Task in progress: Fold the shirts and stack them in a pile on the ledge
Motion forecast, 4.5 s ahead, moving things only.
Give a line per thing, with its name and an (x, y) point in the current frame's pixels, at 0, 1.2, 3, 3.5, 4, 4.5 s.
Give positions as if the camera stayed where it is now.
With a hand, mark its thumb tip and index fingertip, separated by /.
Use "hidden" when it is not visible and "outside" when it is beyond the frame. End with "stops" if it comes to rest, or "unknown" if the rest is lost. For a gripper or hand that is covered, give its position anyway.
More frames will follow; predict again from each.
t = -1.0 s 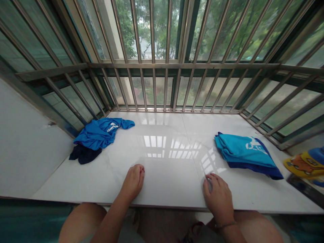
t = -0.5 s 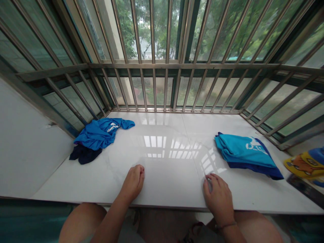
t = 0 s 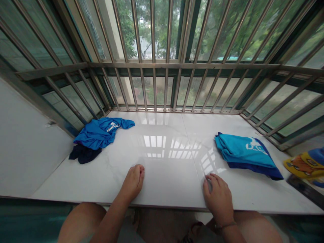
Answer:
blue T-shirt with white logos: (104, 130) (104, 130) (172, 176) (177, 181) (176, 181) (171, 186)
left hand: (142, 171)/(143, 173) (141, 174)/(142, 176) outside (155, 200)/(156, 199) (165, 177)/(166, 179) (142, 173)/(145, 170)
right hand: (205, 180)/(207, 177) (205, 180)/(206, 177) (199, 188)/(198, 173) (197, 202)/(183, 192) (188, 176)/(184, 169) (177, 169)/(170, 156)

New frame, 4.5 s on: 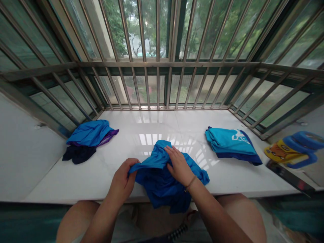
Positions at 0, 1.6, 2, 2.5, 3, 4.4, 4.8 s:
blue T-shirt with white logos: (165, 177) (159, 173) (161, 162) stops
left hand: (136, 166)/(139, 164) (97, 115)/(90, 117) (149, 136)/(147, 130) (149, 175)/(147, 162) (151, 197)/(148, 179) (126, 150)/(129, 141) (123, 150)/(119, 143)
right hand: (170, 162)/(163, 150) (222, 126)/(219, 122) (175, 133)/(175, 125) (175, 174)/(176, 161) (177, 183)/(175, 169) stops

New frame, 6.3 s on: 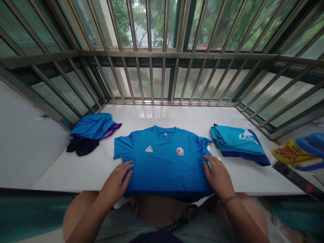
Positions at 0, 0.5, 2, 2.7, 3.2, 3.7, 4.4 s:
left hand: (131, 173)/(135, 166) (184, 138)/(185, 133) (187, 136)/(192, 131) (191, 140)/(192, 134) (176, 138)/(177, 132) (120, 152)/(113, 159) (133, 162)/(136, 154)
right hand: (204, 162)/(202, 156) (202, 147)/(204, 150) (207, 165)/(204, 162) (202, 166)/(201, 158) (199, 168)/(197, 161) stops

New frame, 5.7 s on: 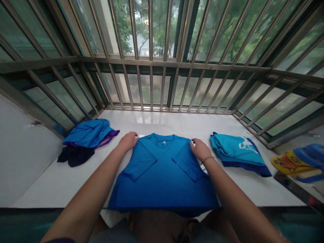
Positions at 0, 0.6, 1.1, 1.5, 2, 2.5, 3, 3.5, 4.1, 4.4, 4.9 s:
blue T-shirt with white logos: (164, 171) (164, 171) (165, 182) (164, 182) (162, 171) (162, 183) (163, 183) (161, 183) (164, 166) (164, 168) (165, 174)
left hand: (139, 138)/(139, 138) (143, 139)/(142, 139) (132, 173)/(134, 174) (137, 161)/(136, 158) (138, 133)/(136, 133) (124, 180)/(130, 178) (131, 165)/(137, 160) (136, 160)/(136, 156) (137, 157)/(137, 150) (120, 204)/(123, 197) (105, 217)/(117, 201)
right hand: (190, 142)/(191, 140) (192, 141)/(192, 141) (209, 178)/(204, 175) (193, 160)/(192, 158) (190, 134)/(190, 134) (202, 188)/(198, 187) (198, 169)/(197, 161) (195, 164)/(193, 157) (194, 161)/(193, 155) (207, 200)/(201, 193) (225, 216)/(212, 210)

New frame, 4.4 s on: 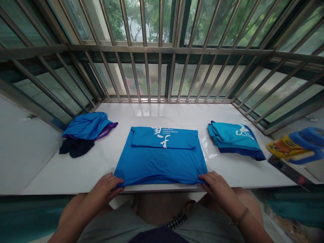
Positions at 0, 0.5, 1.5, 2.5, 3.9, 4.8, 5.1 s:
blue T-shirt with white logos: (162, 157) (164, 162) (165, 161) (165, 148) (167, 157) (164, 159) (160, 158)
left hand: (122, 189)/(124, 183) (109, 201)/(119, 187) (119, 188)/(122, 184) (139, 124)/(139, 123) (127, 174)/(130, 172) (124, 153)/(127, 152) (140, 143)/(139, 143)
right hand: (203, 183)/(198, 177) (219, 195)/(207, 191) unknown

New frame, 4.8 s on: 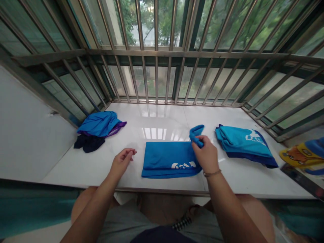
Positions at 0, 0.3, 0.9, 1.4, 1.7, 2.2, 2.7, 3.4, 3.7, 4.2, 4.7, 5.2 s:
blue T-shirt with white logos: (171, 159) (166, 158) (166, 158) (163, 161) (163, 160) (163, 161) (162, 161) (159, 161) (159, 162) (195, 148) (239, 132) (238, 138)
left hand: (133, 151)/(135, 150) (148, 142)/(147, 143) (153, 142)/(152, 139) (147, 146)/(146, 143) (148, 148)/(147, 144) (148, 148)/(149, 146) (140, 154)/(143, 150) (150, 155)/(153, 148) (146, 152)/(144, 144) (144, 152)/(141, 147) stops
right hand: (193, 142)/(194, 139) (151, 163)/(150, 163) (153, 164)/(151, 163) (150, 172)/(148, 167) (144, 169)/(146, 169) (143, 165)/(145, 164) (140, 172)/(142, 173) (166, 157)/(167, 156) (173, 157)/(175, 158) (206, 136)/(209, 137) (253, 119)/(252, 121) (247, 133)/(255, 128)

